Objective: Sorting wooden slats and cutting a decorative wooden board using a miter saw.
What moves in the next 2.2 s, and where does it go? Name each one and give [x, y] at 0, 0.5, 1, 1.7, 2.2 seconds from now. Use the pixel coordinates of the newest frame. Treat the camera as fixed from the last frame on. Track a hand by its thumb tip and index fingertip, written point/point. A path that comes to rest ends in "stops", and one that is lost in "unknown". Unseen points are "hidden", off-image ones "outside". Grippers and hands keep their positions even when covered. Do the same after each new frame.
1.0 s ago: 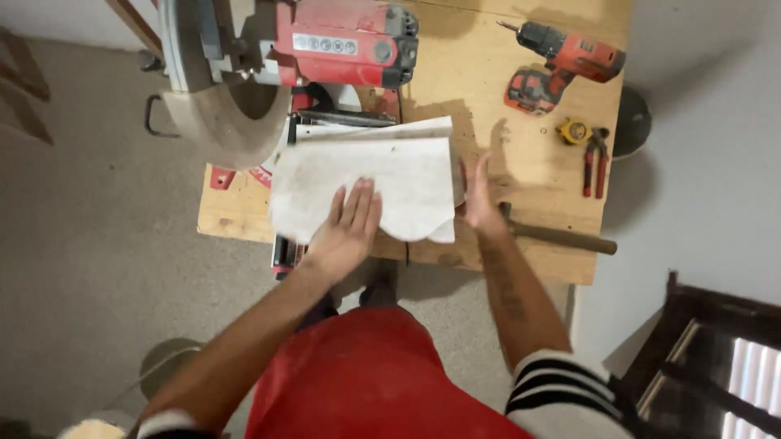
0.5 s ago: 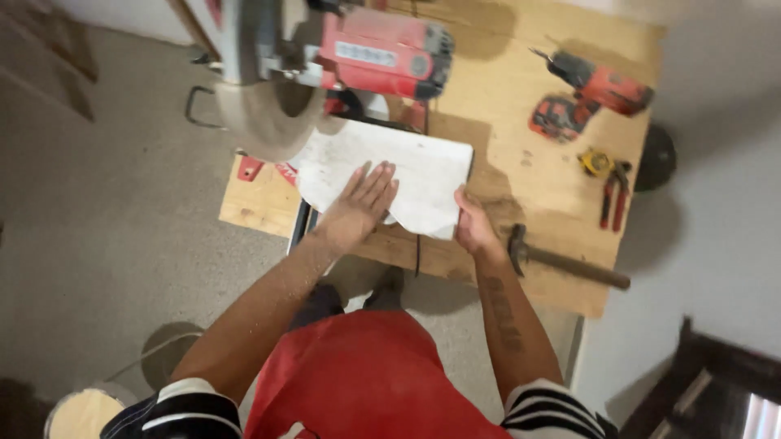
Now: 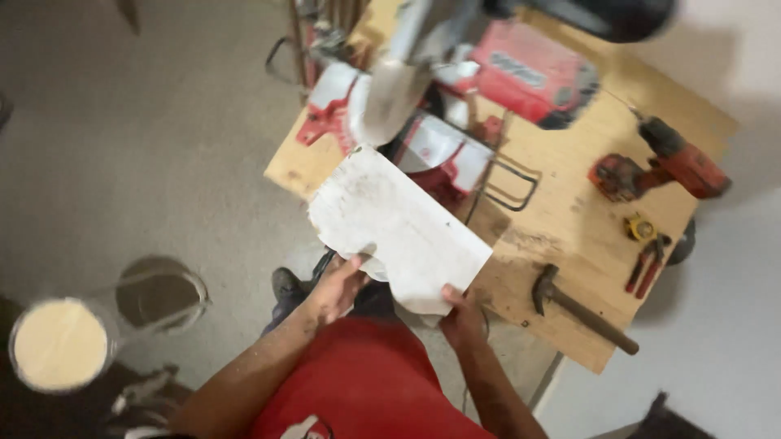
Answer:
stack of white scalloped wooden boards: [398, 232] [150, 226] outside outside outside
left hand: [365, 250]/[362, 235] [53, 280]/[103, 236] outside outside outside
right hand: [441, 283]/[444, 266] [241, 288]/[248, 216] outside outside outside

